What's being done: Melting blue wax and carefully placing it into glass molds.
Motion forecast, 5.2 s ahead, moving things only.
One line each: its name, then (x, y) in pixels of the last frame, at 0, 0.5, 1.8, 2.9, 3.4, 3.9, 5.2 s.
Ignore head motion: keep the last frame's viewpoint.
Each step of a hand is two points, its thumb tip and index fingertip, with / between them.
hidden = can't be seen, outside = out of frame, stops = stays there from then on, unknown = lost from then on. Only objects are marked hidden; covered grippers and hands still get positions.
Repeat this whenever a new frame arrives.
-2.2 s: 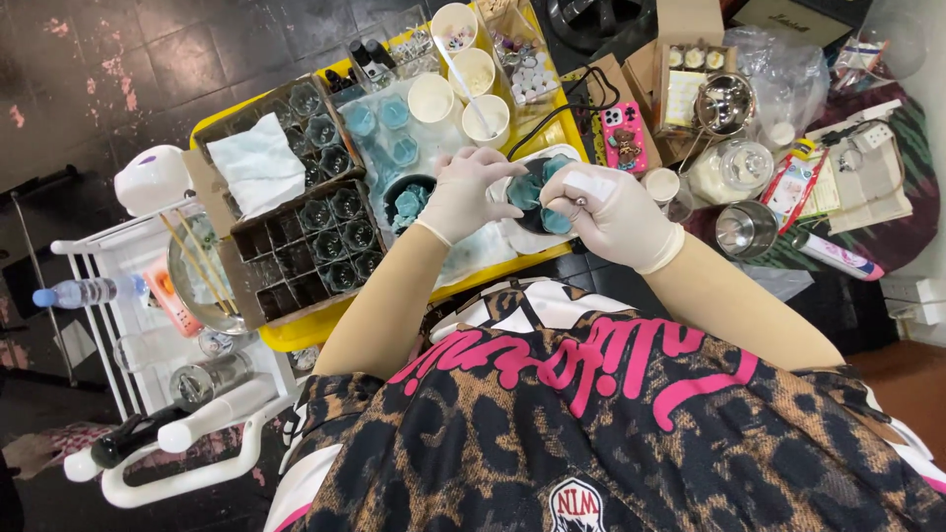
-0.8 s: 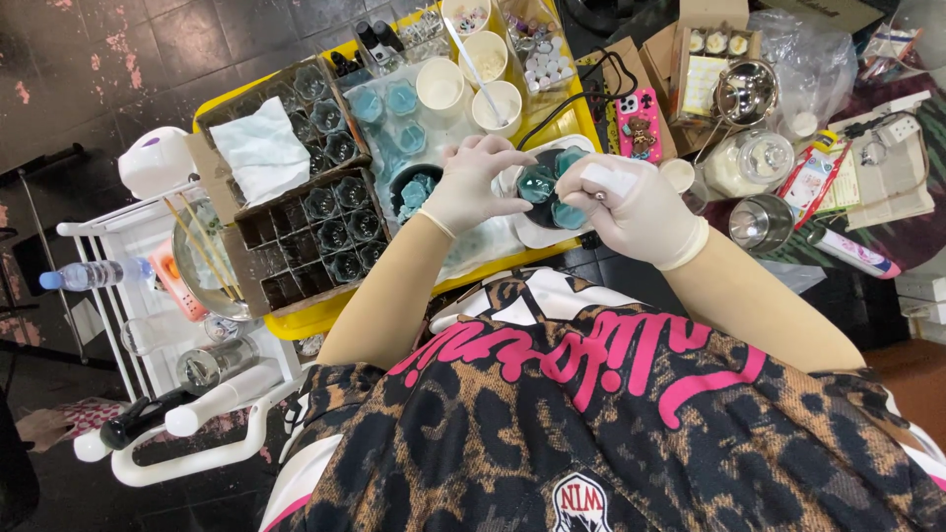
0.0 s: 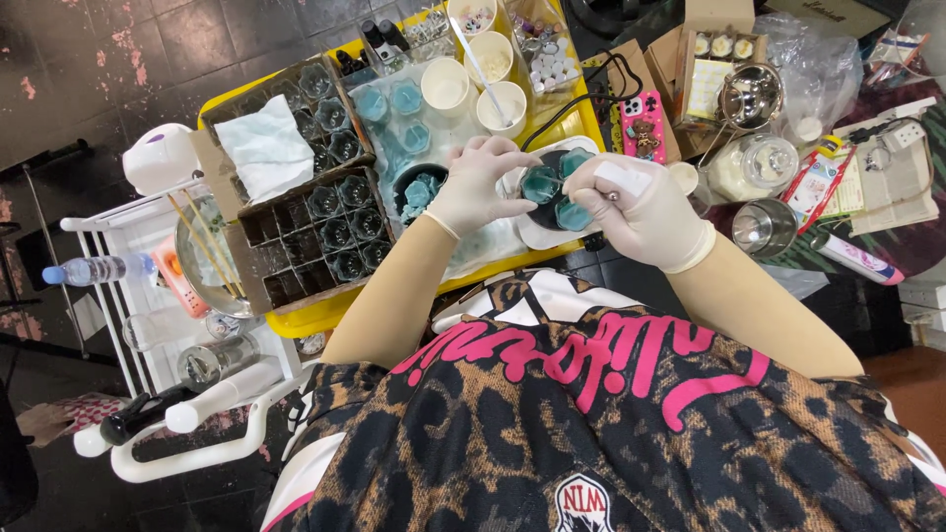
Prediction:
thin metal stirring tool: (594, 195) (590, 198) (591, 206) (596, 200) (588, 208) (585, 212) (542, 219)
hexagonal glass mold: (540, 185) (539, 185) (540, 187) (539, 187) (536, 189) (536, 189) (490, 208)
left hand: (527, 214)/(537, 168) (529, 214)/(538, 168) (529, 214)/(538, 170) (527, 217)/(538, 171) (528, 218)/(537, 171) (527, 219)/(535, 174) (497, 227)/(483, 189)
right hand: (579, 193)/(577, 195) (575, 195)/(578, 197) (576, 212)/(580, 214) (584, 201)/(580, 201) (574, 211)/(581, 213) (569, 220)/(571, 218) (566, 233)/(562, 231)

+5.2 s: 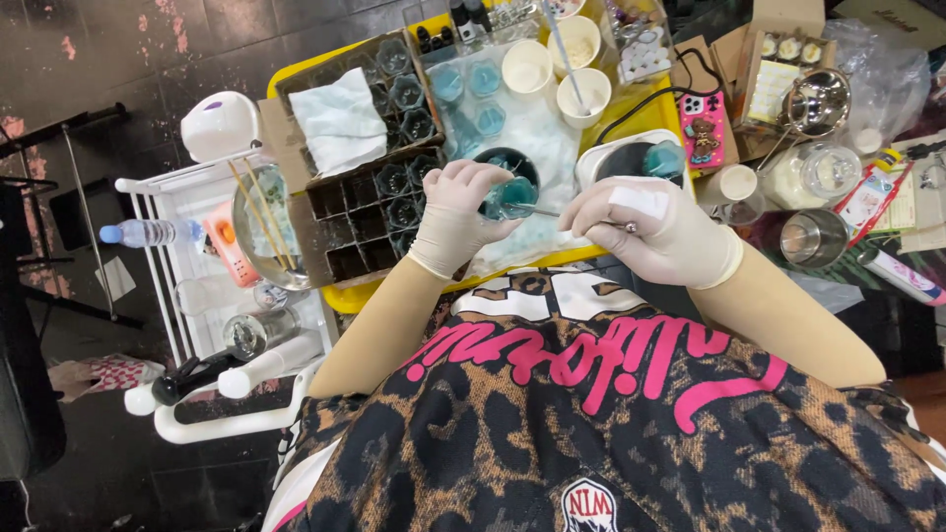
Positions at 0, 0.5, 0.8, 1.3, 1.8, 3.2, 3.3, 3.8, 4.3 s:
thin metal stirring tool: (565, 214) (576, 207) (569, 198) (573, 157) (570, 149) (573, 150) (574, 151) (578, 142) (585, 140)
hexagonal glass mold: (511, 199) (517, 199) (513, 195) (509, 169) hidden hidden hidden hidden hidden
left hand: (517, 219)/(506, 180) (524, 224)/(510, 185) (517, 220)/(504, 181) (510, 198)/(494, 155) (483, 178)/(486, 147) (480, 141)/(478, 133) (477, 141)/(476, 132) (476, 145)/(475, 142) (484, 145)/(478, 146)
right hand: (589, 230)/(584, 227) (585, 214)/(592, 218) (580, 206)/(588, 200) (582, 157)/(596, 154) (587, 143)/(597, 145) (602, 136)/(605, 141) (605, 137)/(608, 140) (613, 130)/(598, 122) (631, 118)/(615, 119)

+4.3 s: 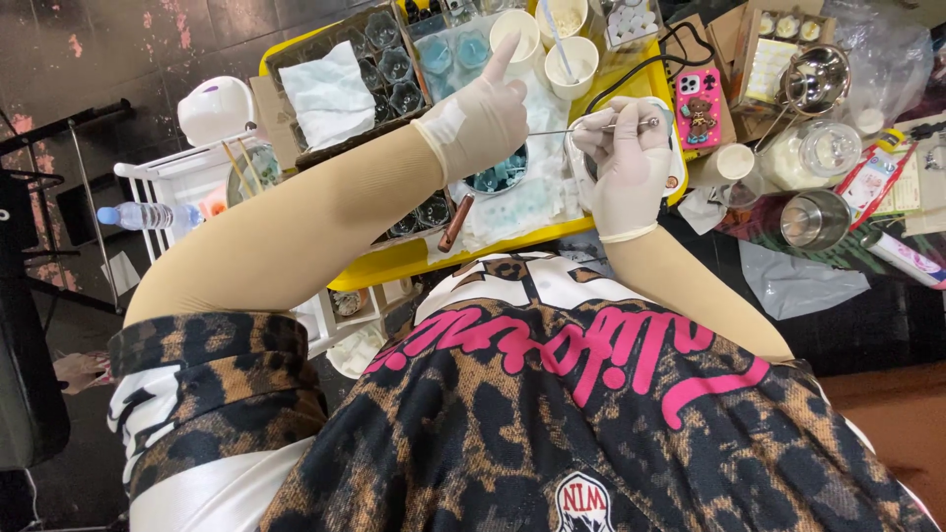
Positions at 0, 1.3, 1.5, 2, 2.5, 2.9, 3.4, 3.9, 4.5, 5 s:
thin metal stirring tool: (585, 129) (588, 144) (581, 145) (580, 150) (564, 178) (568, 180) (588, 171) (572, 182) (592, 148) (590, 144)
left hand: (483, 133)/(477, 134) (488, 127)/(488, 124) (488, 123)/(486, 122) (484, 125)/(481, 130) (475, 156)/(481, 154) (463, 146)/(470, 151) (469, 131)/(475, 142) (472, 137)/(472, 147) (478, 141)/(480, 151) (485, 139)/(475, 157)
right hand: (632, 106)/(616, 107) (642, 135)/(633, 134) (619, 142)/(611, 140) (620, 144)/(608, 142) (592, 185)/(585, 188) (589, 189)/(579, 192) (644, 165)/(631, 160) (613, 197)/(604, 193) (663, 137)/(648, 138) (667, 131)/(648, 131)

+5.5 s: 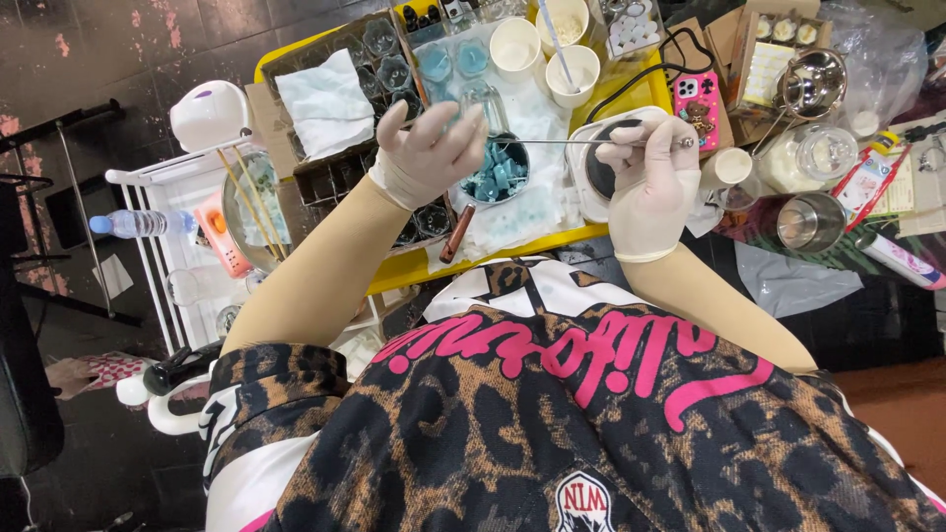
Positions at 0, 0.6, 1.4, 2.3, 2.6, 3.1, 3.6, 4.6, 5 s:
thin metal stirring tool: (591, 142) (559, 165) (559, 160) (714, 178) (695, 181) (679, 185) (675, 191) (639, 181) (636, 182)
hexagonal glass mold: (483, 112) (312, 179) (344, 173) (325, 174) stops
hexagonal glass mold: (648, 173) (648, 173) (648, 173) (648, 173) (624, 172) (599, 174) (598, 174) (575, 174) (577, 176)
left hand: (477, 121)/(475, 138) (345, 189)/(311, 173) (367, 177)/(333, 164) (620, 212)/(592, 174) (620, 204)/(590, 165) (596, 204)/(578, 162) (577, 205)/(572, 161) (568, 205)/(556, 165) (578, 212)/(560, 168)
right hand: (670, 128)/(653, 129) (599, 163)/(588, 162) (586, 164)/(574, 161) (777, 191)/(770, 181) (746, 187)/(734, 180) (724, 188)/(711, 181) (717, 189)/(705, 183) (667, 176)/(651, 171) (663, 177)/(647, 174)

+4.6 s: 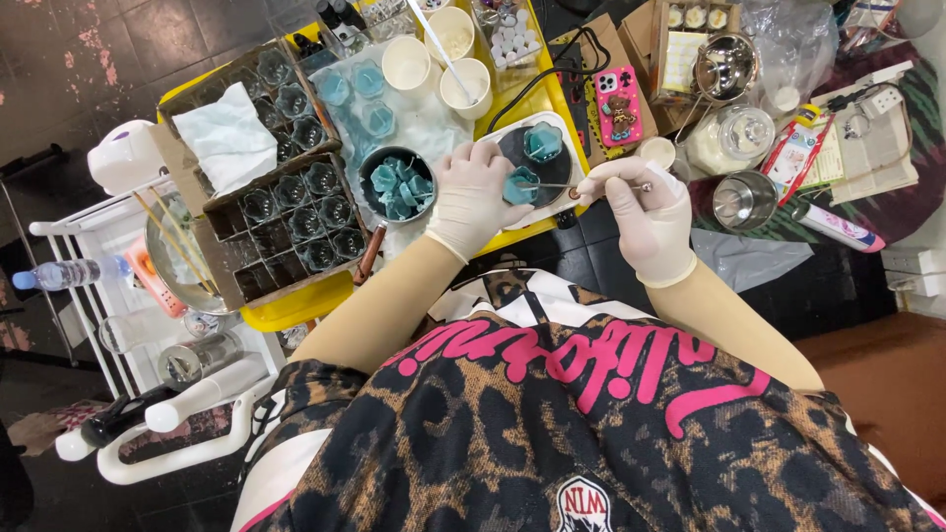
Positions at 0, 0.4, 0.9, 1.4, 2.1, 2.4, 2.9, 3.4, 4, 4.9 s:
thin metal stirring tool: (585, 186) (582, 187) (569, 187) (567, 192) (569, 190) (571, 187) (530, 204) (526, 210) (522, 207) (495, 223)
hexagonal glass mold: (520, 185) (521, 187) (524, 186) (522, 184) (523, 186) (520, 186) (474, 212) (477, 207) (479, 206) (469, 205)
left hand: (524, 211)/(509, 174) (534, 218)/(513, 176) (534, 215)/(515, 169) (532, 213)/(515, 171) (534, 213)/(519, 179) (533, 207)/(514, 176) (495, 221)/(473, 201) (495, 219)/(470, 192) (495, 224)/(473, 197) (492, 220)/(469, 200)
right hand: (610, 180)/(596, 176) (607, 181)/(591, 179) (573, 187)/(563, 186) (568, 193)/(558, 190) (579, 192)/(567, 189) (586, 186)/(574, 187) (544, 206)/(533, 206) (539, 215)/(527, 214) (528, 209)/(517, 208) (491, 238)/(471, 232)

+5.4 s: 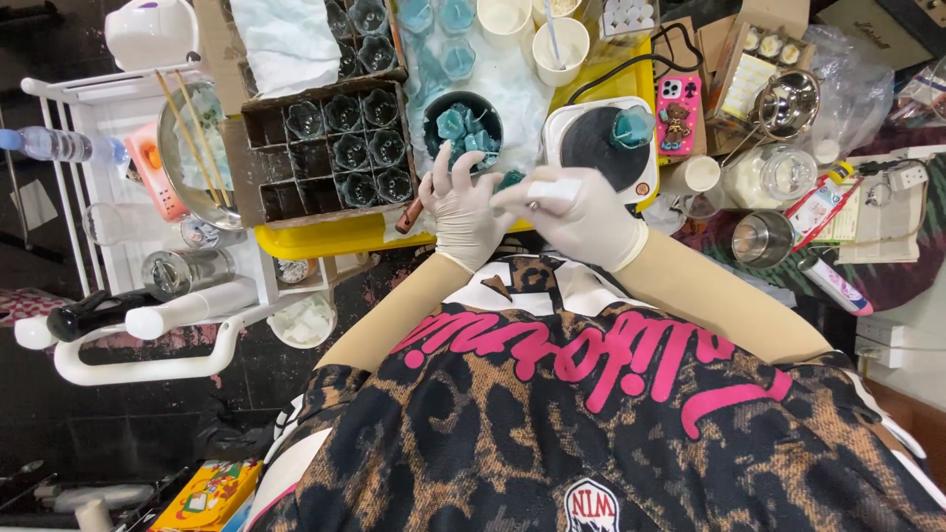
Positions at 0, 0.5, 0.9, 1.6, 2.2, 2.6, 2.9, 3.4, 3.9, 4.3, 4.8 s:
thin metal stirring tool: (523, 199) (536, 199) (540, 197) (538, 202) (535, 203) (537, 204) (543, 206) (536, 206) (535, 207) (535, 207) (556, 202)
left hand: (513, 204)/(502, 181) (521, 204)/(502, 182) (525, 209)/(500, 174) (478, 241)/(459, 198) (470, 212)/(429, 173) (441, 198)/(418, 158) (482, 220)/(463, 195) (510, 213)/(482, 188) (509, 211)/(482, 187) (513, 212)/(487, 183) (516, 209)/(492, 182)
right hand: (517, 213)/(499, 205) (532, 216)/(522, 210) (540, 211)/(531, 207) (543, 211)/(532, 207) (540, 212)/(531, 208) (543, 214)/(532, 212) (550, 212)/(539, 207) (538, 221)/(525, 212) (543, 216)/(529, 208) (542, 214)/(530, 206) (568, 205)/(553, 203)

